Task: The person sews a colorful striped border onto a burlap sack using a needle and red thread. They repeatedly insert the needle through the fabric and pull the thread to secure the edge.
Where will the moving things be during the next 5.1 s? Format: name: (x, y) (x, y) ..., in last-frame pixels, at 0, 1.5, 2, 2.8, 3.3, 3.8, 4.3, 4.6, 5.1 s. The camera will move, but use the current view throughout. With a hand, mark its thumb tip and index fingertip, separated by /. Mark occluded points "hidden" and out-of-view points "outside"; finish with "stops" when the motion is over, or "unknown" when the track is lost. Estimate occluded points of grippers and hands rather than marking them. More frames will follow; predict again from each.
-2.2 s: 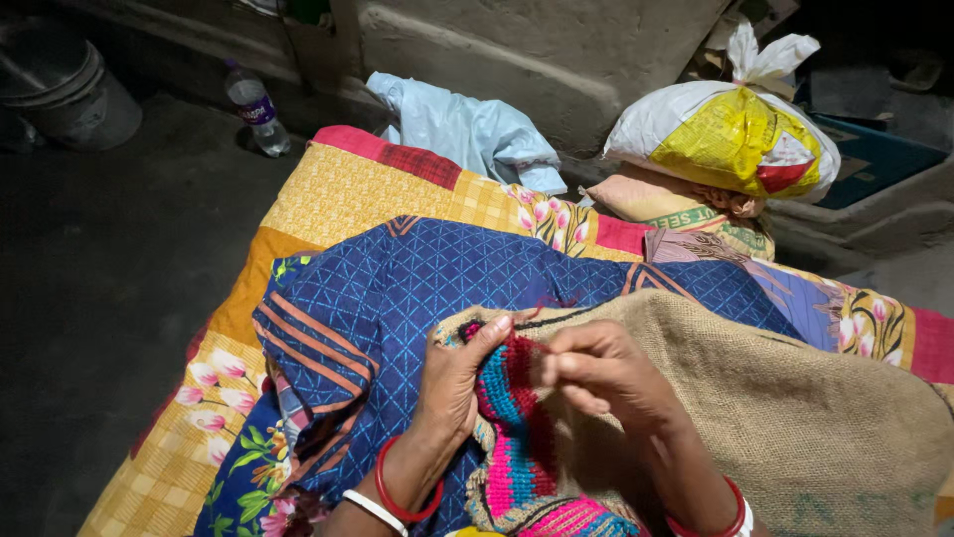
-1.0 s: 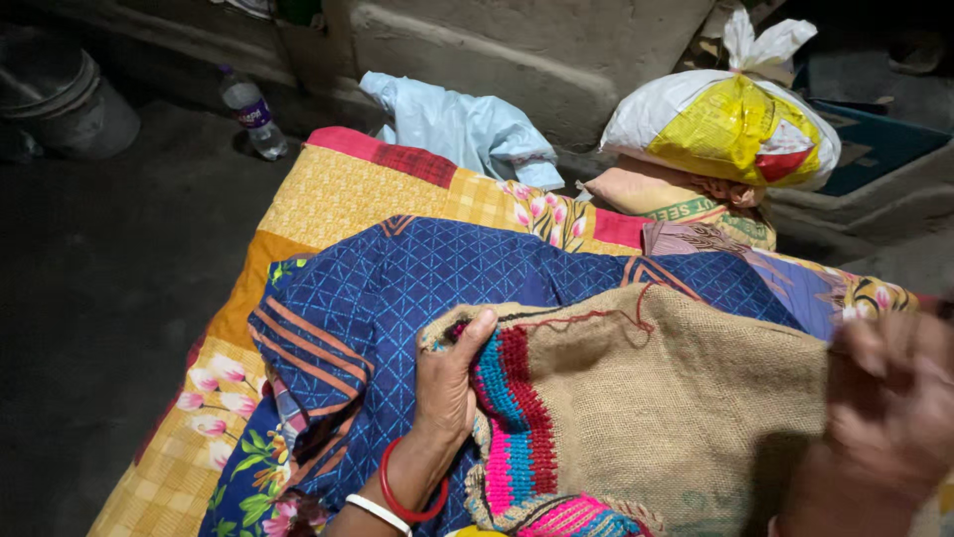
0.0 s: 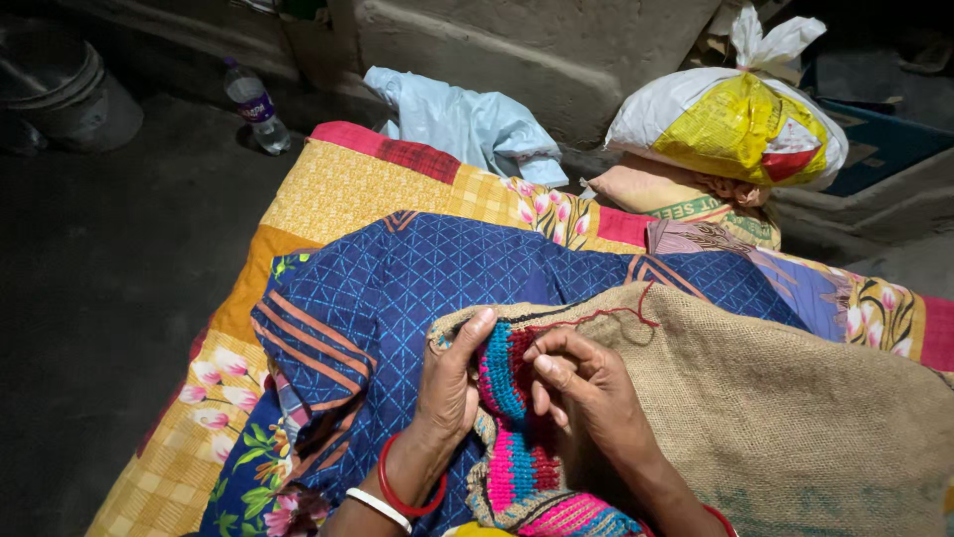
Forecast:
sewing needle: (525, 355) (521, 349) (542, 331) (525, 345) (525, 340) (526, 342) (529, 341) (530, 348) (543, 358)
red thread: (599, 313) (598, 314) (602, 309) (595, 315) (596, 315) (594, 313) (596, 313) (642, 312) (595, 315)
left hand: (486, 317)/(497, 318) (494, 319)/(503, 319) (525, 341)/(521, 330) (500, 325)/(499, 325) (496, 323)/(505, 319) (496, 318)/(497, 321) (499, 320)/(499, 326) (499, 322)/(504, 325) (496, 320)/(497, 322)
right hand: (541, 361)/(529, 359) (537, 358)/(523, 367) (553, 346)/(540, 350) (536, 357)/(527, 363) (536, 353)/(524, 360) (541, 353)/(529, 355) (540, 352)/(529, 356) (543, 356)/(532, 365) (550, 366)/(540, 373)

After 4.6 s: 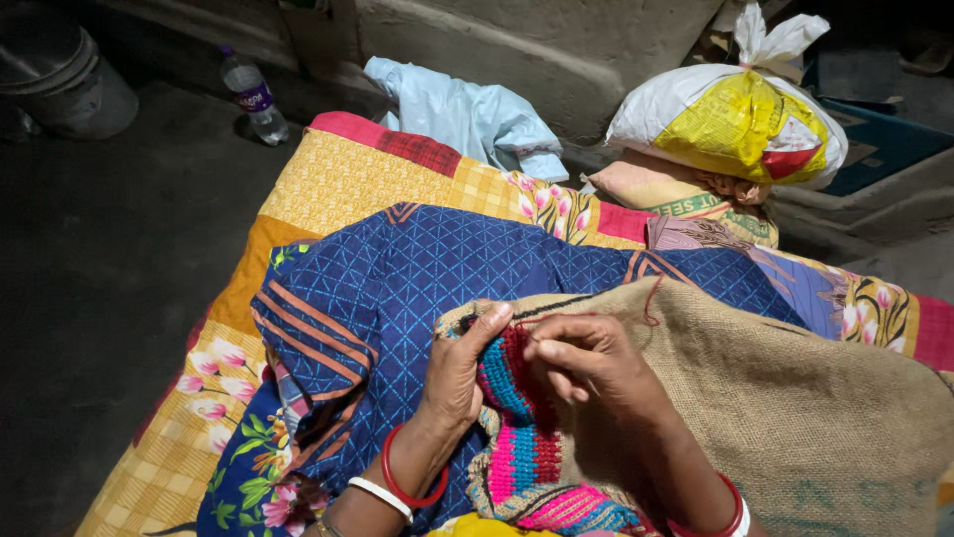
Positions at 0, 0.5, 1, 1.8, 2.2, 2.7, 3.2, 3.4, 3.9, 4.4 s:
red thread: (644, 306) (597, 308) (638, 305) (596, 317) (631, 323) stops
right hand: (544, 349)/(533, 357) (551, 359)/(541, 365) (548, 360)/(539, 370) (710, 333)/(698, 313) (536, 353)/(524, 355) (534, 347)/(524, 349) (528, 348)/(520, 351) (529, 349)/(521, 351) (532, 345)/(522, 346) (532, 345)/(523, 342)

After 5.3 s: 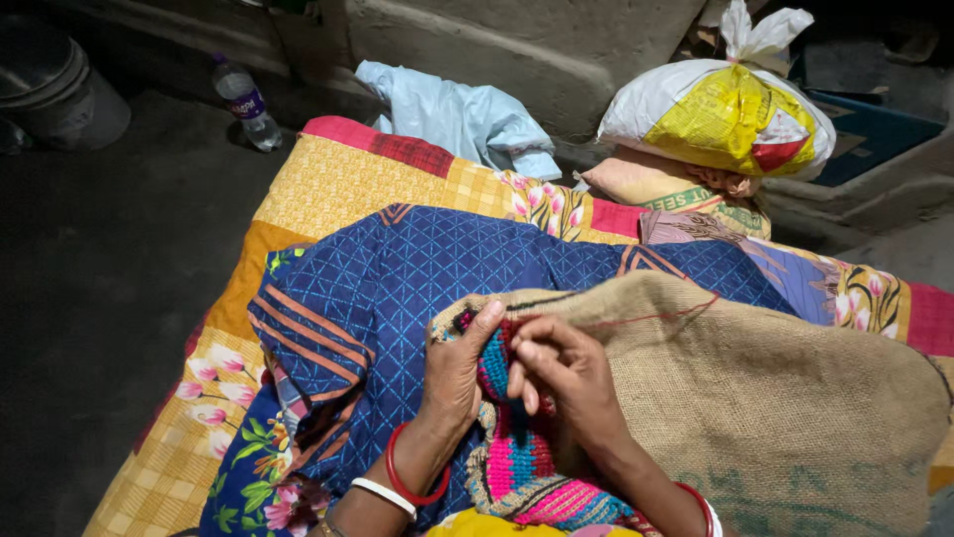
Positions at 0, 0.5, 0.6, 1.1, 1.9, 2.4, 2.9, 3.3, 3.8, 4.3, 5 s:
sewing needle: (514, 339) (522, 343) (522, 340) (521, 341) (520, 342) (518, 338) (532, 346) (523, 339) (523, 349) (525, 341) (518, 357)
red thread: (626, 319) (622, 313) (623, 313) (569, 320) (636, 294) (631, 297) (634, 301) (634, 294) (633, 298) (633, 298) (675, 295)
right hand: (524, 348)/(517, 347) (535, 352)/(527, 353) (534, 348)/(527, 348) (612, 343)/(606, 347) (530, 349)/(522, 348) (528, 346)/(521, 346) (546, 348)/(535, 351) (534, 346)/(526, 348) (536, 356)/(527, 354) (536, 348)/(528, 347) (864, 338)/(873, 317)

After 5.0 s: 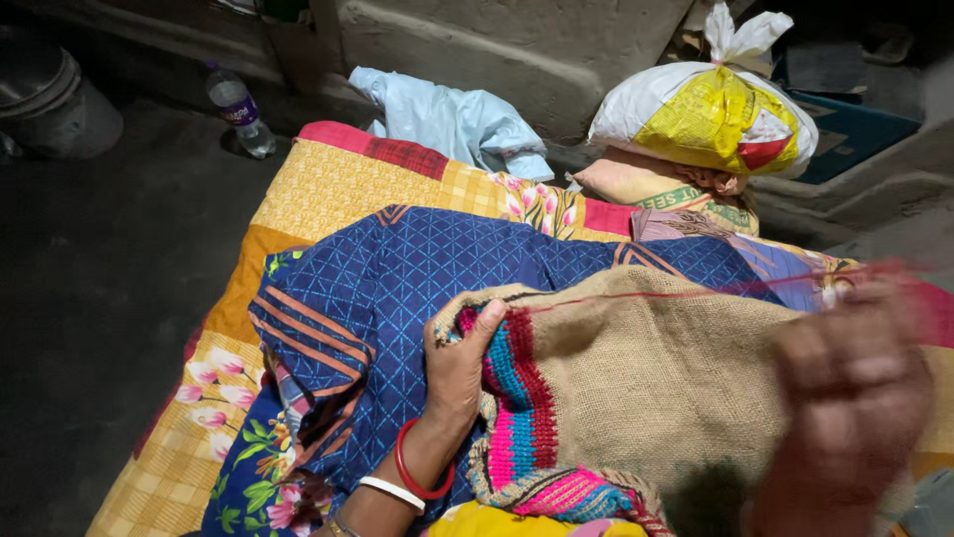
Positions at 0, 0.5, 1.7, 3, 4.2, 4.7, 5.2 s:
sewing needle: (517, 358) (512, 370) (520, 339) (520, 335) hidden (519, 342) (516, 341)
red thread: (671, 294) (592, 293) (596, 286) (593, 288) (628, 309) (618, 306) (616, 307)
right hand: (855, 333)/(863, 313) (526, 379)/(518, 378) (530, 347)/(519, 343) (529, 343)/(519, 344) (596, 343)/(587, 339) (530, 355)/(515, 343) (528, 350)/(515, 345)

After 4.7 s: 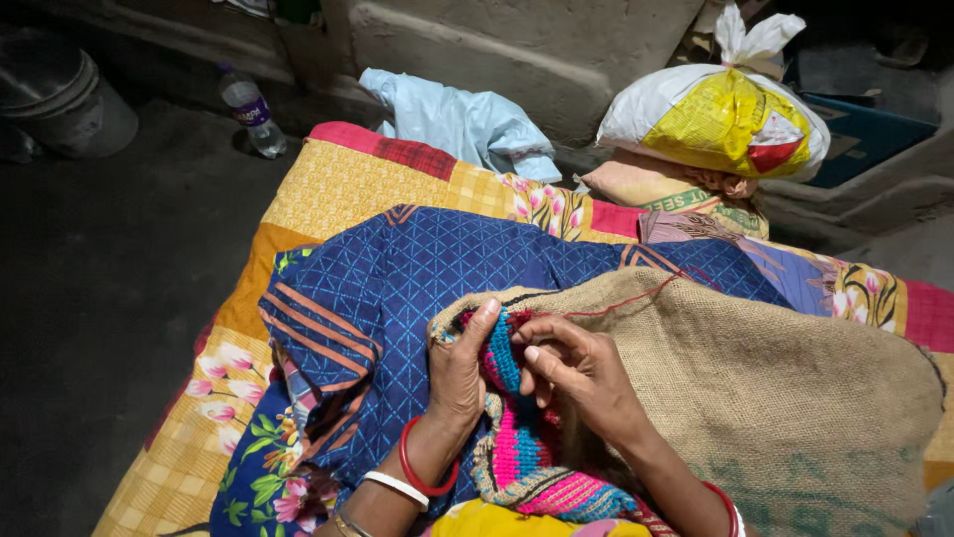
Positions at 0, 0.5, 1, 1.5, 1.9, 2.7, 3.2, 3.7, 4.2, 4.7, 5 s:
sewing needle: (520, 342) (517, 340) (524, 343) (523, 341) (520, 338) (526, 346) (563, 331) (556, 343) (533, 340) (527, 338) (523, 335)
right hand: (531, 353)/(516, 342) (529, 349)/(516, 344) (531, 351)/(522, 350) (535, 350)/(521, 345) (533, 346)/(521, 347) (535, 348)/(527, 355) (574, 338)/(563, 337) (566, 350)/(557, 348) (542, 347)/(532, 348) (535, 346)/(526, 345) (530, 341)/(524, 345)

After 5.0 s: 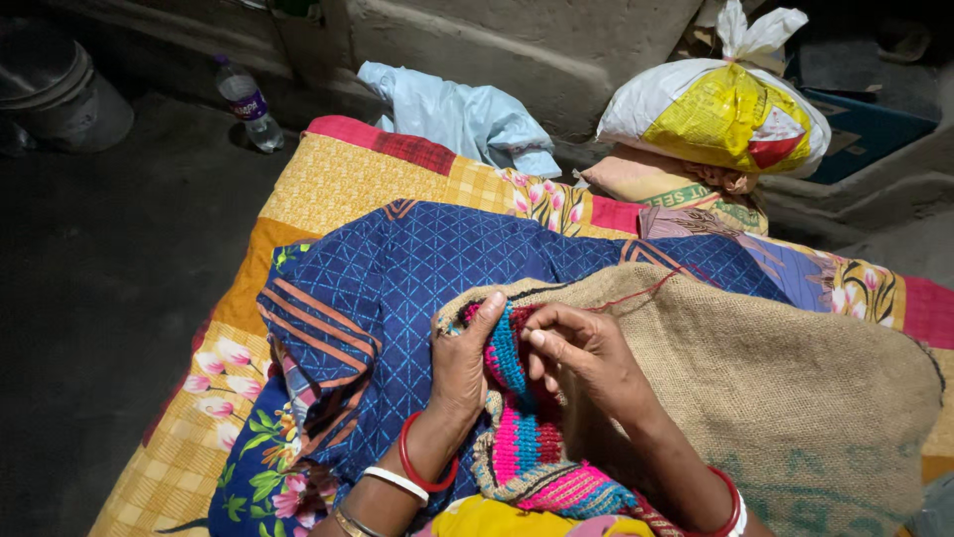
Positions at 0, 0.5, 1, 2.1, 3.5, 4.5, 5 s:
burlap sack with striped embroidery: (690, 401) (693, 401) (697, 400) (691, 391) (661, 393) stops
sewing needle: (526, 330) (557, 334) (602, 373) (524, 295) (497, 306) stops
red thread: (623, 298) (543, 305) (563, 347) (536, 265) (413, 278) (382, 253) (365, 232)
left hand: (498, 298)/(504, 294) (506, 296)/(517, 294) (517, 305)/(528, 305) (469, 299)/(460, 298) (329, 193)/(353, 225) (308, 171)/(292, 186) (263, 99)/(283, 156)
right hand: (534, 335)/(527, 340) (570, 341)/(560, 341) (616, 378)/(603, 387) (538, 310)/(532, 314) (503, 309)/(496, 313) stops

